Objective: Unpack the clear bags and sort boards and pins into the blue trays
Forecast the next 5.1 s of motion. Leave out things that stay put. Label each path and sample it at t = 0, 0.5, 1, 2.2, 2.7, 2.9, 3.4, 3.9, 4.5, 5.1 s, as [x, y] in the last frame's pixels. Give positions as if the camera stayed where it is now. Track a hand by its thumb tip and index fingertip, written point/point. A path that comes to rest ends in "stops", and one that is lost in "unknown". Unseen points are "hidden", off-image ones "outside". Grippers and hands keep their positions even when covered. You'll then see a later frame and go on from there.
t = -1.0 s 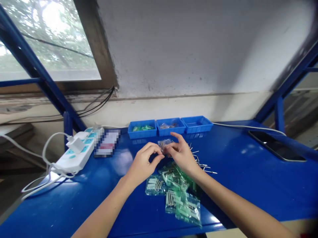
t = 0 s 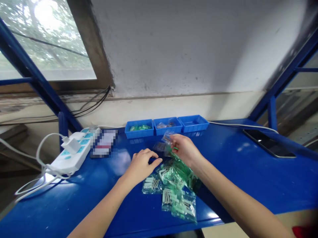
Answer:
small clear bag of pins: [168, 138] [194, 110] hidden hidden hidden hidden hidden hidden hidden hidden
small clear bag of pins: [160, 147] [160, 147] [161, 143] [212, 98] hidden hidden hidden hidden hidden hidden
green bag of parts: [166, 174] [166, 174] [166, 174] [165, 176] [158, 147] [162, 147] [154, 140] [152, 141] [140, 126] hidden
green bag of parts: [152, 184] [152, 184] [152, 184] [152, 184] [152, 184] [152, 184] [152, 184] [152, 184] [152, 184] [158, 153]
left hand: [161, 160]/[159, 161] [157, 149]/[159, 149] [157, 150]/[162, 149] [165, 169]/[162, 167] [152, 146]/[153, 149] [160, 152]/[161, 153] [153, 143]/[154, 145] [149, 141]/[154, 144] [151, 171]/[152, 157] [155, 153]/[156, 155]
right hand: [171, 137]/[173, 139] [193, 111]/[193, 109] [164, 140]/[162, 139] [204, 104]/[202, 99] [163, 138]/[160, 143] [162, 140]/[162, 138] [162, 149]/[154, 148] [163, 146]/[156, 142] [171, 137]/[168, 129] [160, 142]/[156, 147]

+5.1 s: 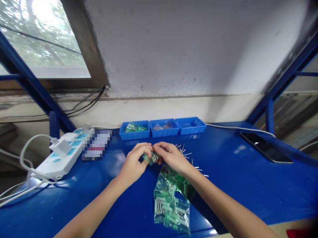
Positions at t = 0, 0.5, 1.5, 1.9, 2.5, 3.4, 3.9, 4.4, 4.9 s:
green bag of parts: [152, 157] [154, 149] [137, 130] [134, 128] hidden hidden hidden hidden hidden
small clear bag of pins: hidden hidden hidden [163, 148] [156, 146] [160, 145] [167, 125] hidden hidden
green bag of parts: hidden hidden hidden hidden hidden hidden [171, 153] [160, 140] [151, 141]
left hand: [149, 156]/[150, 159] [148, 158]/[152, 156] [134, 131]/[136, 131] [159, 147]/[156, 140] [153, 149]/[161, 152] [155, 150]/[161, 150] [165, 149]/[164, 151] [157, 150]/[161, 149] [150, 138]/[150, 143]
right hand: [155, 145]/[151, 149] [159, 147]/[155, 147] [155, 155]/[148, 150] [170, 143]/[169, 141] [160, 143]/[157, 149] [161, 141]/[162, 148] [177, 129]/[178, 121] [164, 140]/[164, 138] [162, 150]/[154, 149]

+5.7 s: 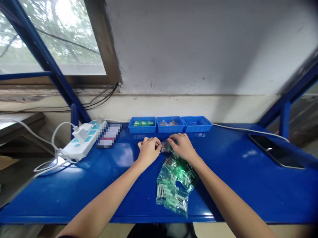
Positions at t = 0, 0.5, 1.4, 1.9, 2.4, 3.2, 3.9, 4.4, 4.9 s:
small clear bag of pins: [166, 146] [164, 138] [158, 140] [136, 101] hidden hidden hidden hidden hidden
small clear bag of pins: hidden hidden hidden [161, 150] [163, 149] [162, 139] [231, 102] hidden hidden
left hand: [159, 145]/[159, 146] [162, 143]/[160, 145] [154, 132]/[162, 145] [134, 104]/[133, 100] [158, 149]/[157, 147] [160, 135]/[161, 141] [165, 147]/[166, 149] [164, 146]/[162, 142] [156, 139]/[158, 139]
right hand: [168, 139]/[168, 139] [167, 134]/[164, 137] [166, 143]/[159, 145] [171, 137]/[168, 137] [168, 144]/[167, 145] [166, 145]/[162, 146] [225, 102]/[225, 97] [184, 128]/[183, 128] [164, 141]/[164, 139]

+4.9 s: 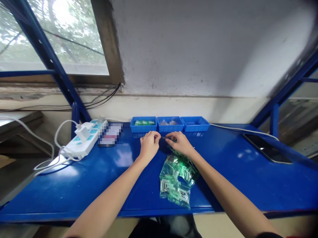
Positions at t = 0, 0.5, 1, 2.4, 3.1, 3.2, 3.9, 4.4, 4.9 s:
green bag of parts: hidden hidden hidden [168, 133] [165, 132] [165, 133] [146, 112] [148, 122] hidden
green bag of parts: hidden hidden hidden hidden hidden hidden [170, 169] [169, 164] [155, 145]
green bag of parts: hidden hidden hidden hidden hidden hidden hidden [167, 185] [161, 158]
green bag of parts: [179, 196] [179, 196] [179, 196] [179, 196] [179, 196] [179, 196] [179, 196] [179, 196] [167, 166]
left hand: [158, 137]/[160, 137] [165, 136]/[166, 140] [163, 137]/[165, 137] [162, 136]/[167, 139] [161, 135]/[162, 134] [160, 137]/[164, 136] [148, 116]/[148, 113] [173, 168]/[171, 160] [151, 139]/[153, 140]
right hand: [166, 139]/[165, 138] [170, 135]/[170, 127] [166, 138]/[165, 136] [171, 129]/[171, 132] [168, 135]/[166, 137] [168, 132]/[167, 139] [170, 135]/[166, 132] [178, 135]/[175, 137] [159, 172]/[155, 164]

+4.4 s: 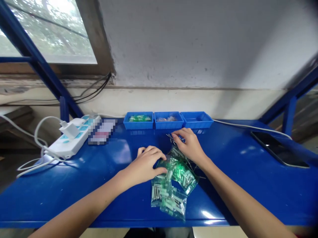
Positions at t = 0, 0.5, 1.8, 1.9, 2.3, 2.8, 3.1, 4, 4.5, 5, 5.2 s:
green bag of parts: [164, 168] [150, 144] [162, 144] [163, 141] [157, 147] [146, 117] [142, 115] hidden hidden hidden hidden
green bag of parts: [160, 192] [155, 159] hidden hidden [157, 161] stops
green bag of parts: [173, 204] [162, 169] [167, 180] stops
left hand: [168, 172]/[167, 162] [145, 138]/[147, 139] [156, 158]/[166, 155] [160, 157]/[166, 155] [150, 137]/[157, 147] [146, 117]/[146, 114] [134, 129]/[134, 126] [164, 140]/[164, 141] [167, 145]/[171, 143] [169, 145]/[169, 145] [165, 142]/[168, 146]
right hand: [175, 134]/[172, 136] [152, 177]/[147, 168] [170, 145]/[173, 158] [173, 146]/[173, 157] [171, 156]/[163, 149] [174, 150]/[168, 139] [181, 140]/[178, 133] [174, 148]/[169, 145] [173, 149]/[170, 147] [177, 143]/[175, 145] [176, 144]/[173, 143]

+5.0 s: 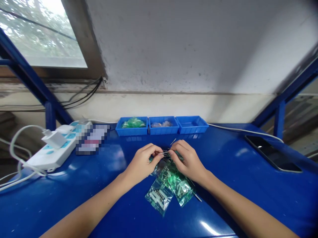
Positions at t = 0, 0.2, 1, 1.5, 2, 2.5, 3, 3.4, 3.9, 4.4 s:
thin metal pin: [165, 152] [166, 152] [180, 149] hidden hidden hidden hidden hidden hidden hidden
thin metal pin: hidden hidden [156, 151] [162, 156] [165, 154] [191, 127] hidden hidden hidden hidden
thin metal pin: hidden hidden hidden hidden hidden [159, 150] [162, 155] [164, 154] [191, 127] hidden
small clear bag of pins: [162, 164] [162, 164] [162, 164] [162, 164] [162, 164] [162, 164] [162, 164] [162, 164] [155, 161] [160, 154]
left hand: [162, 154]/[163, 154] [159, 151]/[162, 155] [151, 152]/[152, 151] [159, 151]/[161, 157] [159, 152]/[160, 159] [152, 147]/[154, 149] [158, 153]/[159, 158] [162, 155]/[164, 159] [158, 166]/[156, 156] [155, 155]/[157, 158]
right hand: [171, 152]/[169, 155] [169, 154]/[167, 152] [183, 149]/[182, 154] [166, 158]/[164, 157] [167, 157]/[167, 155] [192, 132]/[195, 128] [167, 157]/[165, 155] [169, 160]/[167, 157] [188, 134]/[192, 127] [166, 154]/[161, 148]

